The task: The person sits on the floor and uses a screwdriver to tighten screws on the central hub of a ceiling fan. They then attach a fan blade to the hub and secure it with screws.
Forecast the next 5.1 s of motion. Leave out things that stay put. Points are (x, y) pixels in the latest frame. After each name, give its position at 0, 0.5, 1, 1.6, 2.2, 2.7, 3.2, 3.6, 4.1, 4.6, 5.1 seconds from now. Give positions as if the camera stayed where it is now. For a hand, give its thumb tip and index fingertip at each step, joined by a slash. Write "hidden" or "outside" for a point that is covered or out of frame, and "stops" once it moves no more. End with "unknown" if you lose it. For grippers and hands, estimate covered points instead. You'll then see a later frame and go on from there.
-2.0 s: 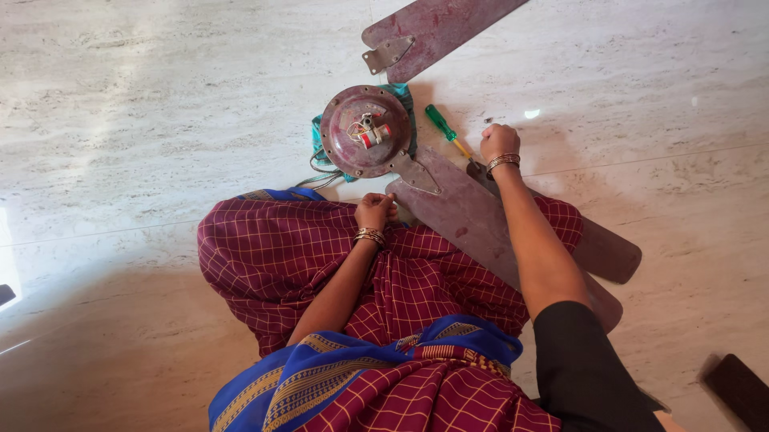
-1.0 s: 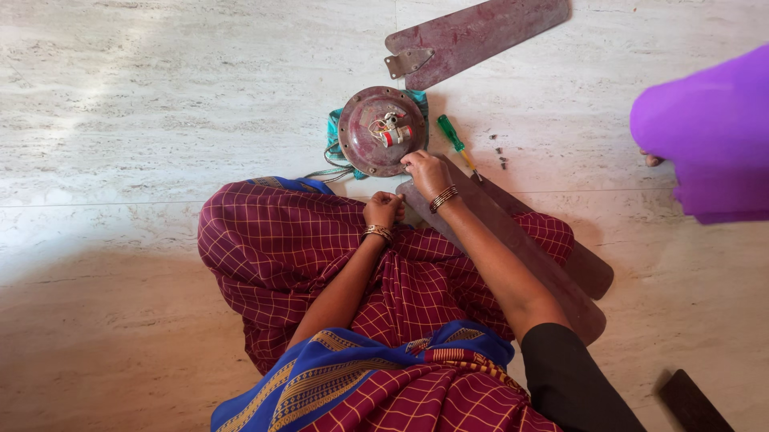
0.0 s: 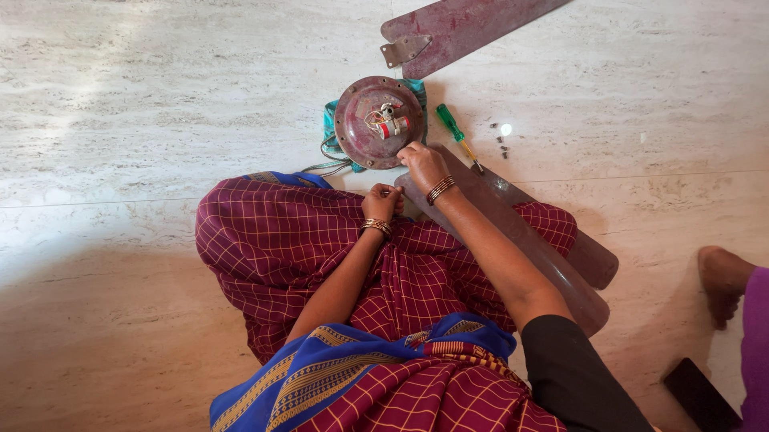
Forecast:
left hand: (401, 187)/(396, 192) (400, 187)/(395, 192) (395, 179)/(386, 176) (400, 179)/(393, 168) stops

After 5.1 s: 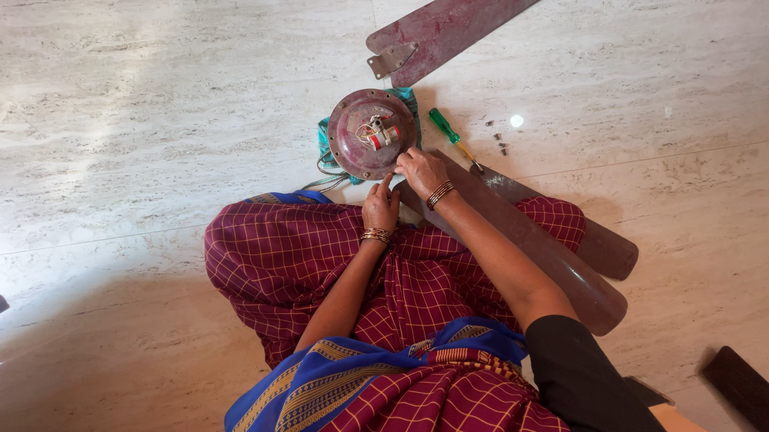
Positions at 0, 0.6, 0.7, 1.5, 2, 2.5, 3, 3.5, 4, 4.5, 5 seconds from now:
green-handled screwdriver: (453, 138) (453, 138) (453, 138) (453, 138) (453, 138) (453, 138) (453, 138) (453, 138) (453, 138) (456, 109) (433, 137)
left hand: (396, 191)/(389, 174) (395, 191)/(389, 173) (393, 192)/(386, 174) (388, 192)/(381, 175) (386, 194)/(380, 177) (386, 194)/(380, 177) (384, 193)/(378, 177) stops
right hand: (397, 168)/(404, 165) (399, 167)/(399, 160) (398, 166)/(401, 165) (394, 167)/(398, 155) (393, 160)/(405, 158) (398, 163)/(401, 156) (441, 121)/(444, 119) (400, 160)/(401, 159) (396, 159)/(409, 156) (448, 113)/(461, 99) (428, 136)/(448, 108)

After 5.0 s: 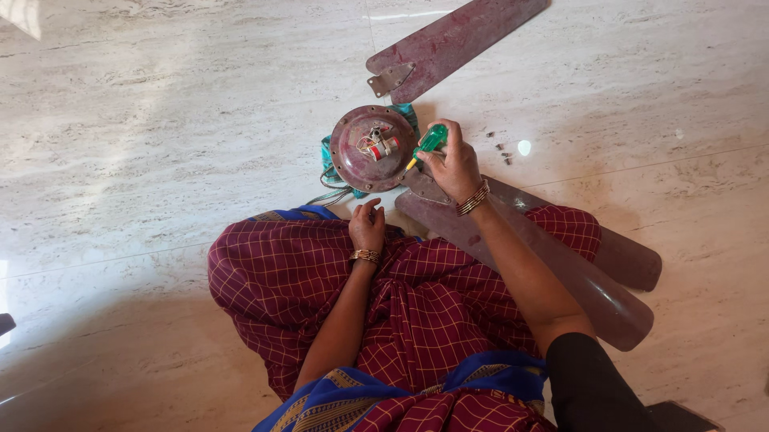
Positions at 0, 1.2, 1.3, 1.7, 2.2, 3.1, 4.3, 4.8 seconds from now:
green-handled screwdriver: (421, 151) (423, 156) (424, 160) (421, 169) (419, 175) (426, 162) (414, 165) (419, 167)
left hand: (382, 209)/(379, 201) (389, 197)/(386, 187) (397, 182)/(389, 167) (431, 159)/(427, 139) (423, 162)/(427, 148) (429, 126)/(426, 146) (416, 117)/(413, 144) (424, 122)/(416, 153)
right hand: (417, 151)/(433, 123) (412, 149)/(436, 127) (410, 151)/(430, 135) (405, 161)/(413, 139) (406, 168)/(414, 134) (406, 166)/(416, 137) (399, 169)/(406, 151) (401, 172)/(400, 159)

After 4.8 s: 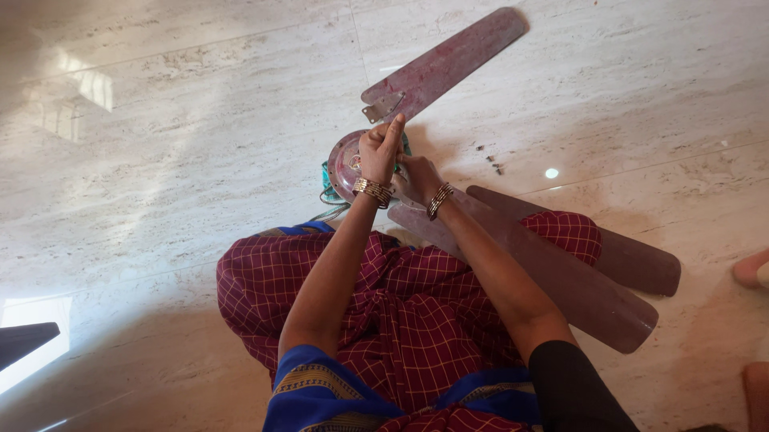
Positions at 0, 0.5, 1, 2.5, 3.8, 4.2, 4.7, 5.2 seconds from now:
green-handled screwdriver: (399, 161) (394, 162) (395, 159) hidden hidden hidden (398, 157) (382, 192)
left hand: (398, 120)/(396, 149) (395, 112)/(395, 133) (395, 116)/(400, 140) (412, 128)/(395, 156) (411, 128)/(396, 155) (404, 120)/(390, 149) (398, 126)/(389, 150) (367, 136)/(367, 163)
right hand: (394, 175)/(394, 163) (390, 172)/(394, 148) (392, 172)/(392, 161) (396, 178)/(399, 177) (393, 179)/(400, 179) (392, 182)/(394, 176) (390, 186)/(395, 176) (383, 197)/(391, 172)

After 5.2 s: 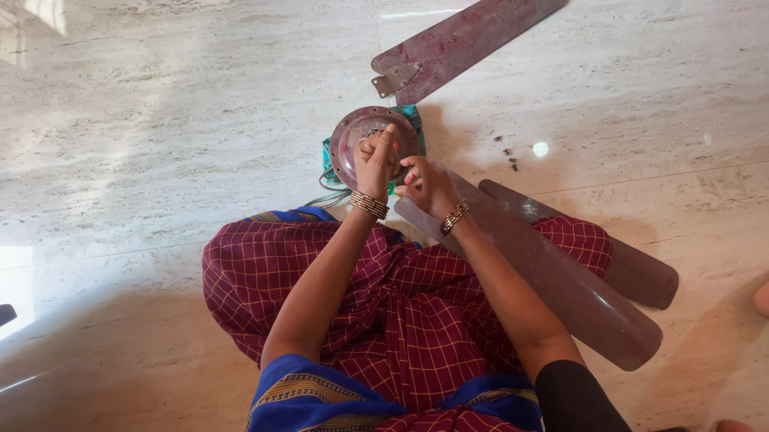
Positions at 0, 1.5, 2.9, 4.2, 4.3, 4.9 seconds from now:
green-handled screwdriver: (395, 185) (442, 144) (430, 150) stops
left hand: (389, 126)/(387, 158) (328, 190)/(340, 207) (438, 147)/(434, 128) (442, 101)/(435, 125) (447, 99)/(438, 131) (442, 99)/(440, 116)
right hand: (397, 191)/(407, 164) (435, 145)/(458, 127) (426, 157)/(435, 139) (414, 154)/(422, 131) (415, 153)/(422, 139) (415, 148)/(422, 133)

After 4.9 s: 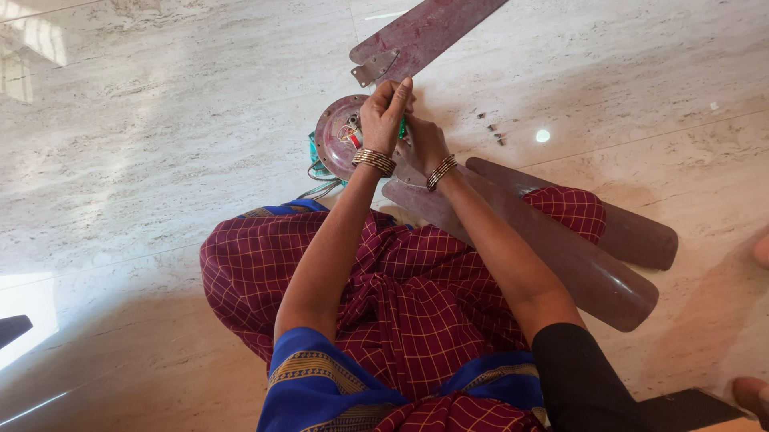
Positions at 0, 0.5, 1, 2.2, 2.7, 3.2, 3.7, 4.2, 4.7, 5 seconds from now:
green-handled screwdriver: (401, 131) (406, 122) (404, 122) hidden hidden hidden (415, 149) (430, 121) (419, 121) (419, 121)
left hand: (406, 83)/(408, 100) (384, 78)/(390, 87) (398, 80)/(400, 85) (417, 95)/(409, 125) (417, 86)/(413, 115) (418, 100)/(408, 127) (370, 155)/(372, 155) (370, 200)/(368, 204) stops
right hand: (392, 135)/(398, 121) (388, 131)/(404, 118) (395, 131)/(404, 107) (400, 145)/(402, 144) (395, 136)/(403, 120) (401, 136)/(405, 123) (408, 155)/(422, 131) (416, 124)/(435, 107) (400, 124)/(428, 112) (400, 125)/(428, 109)

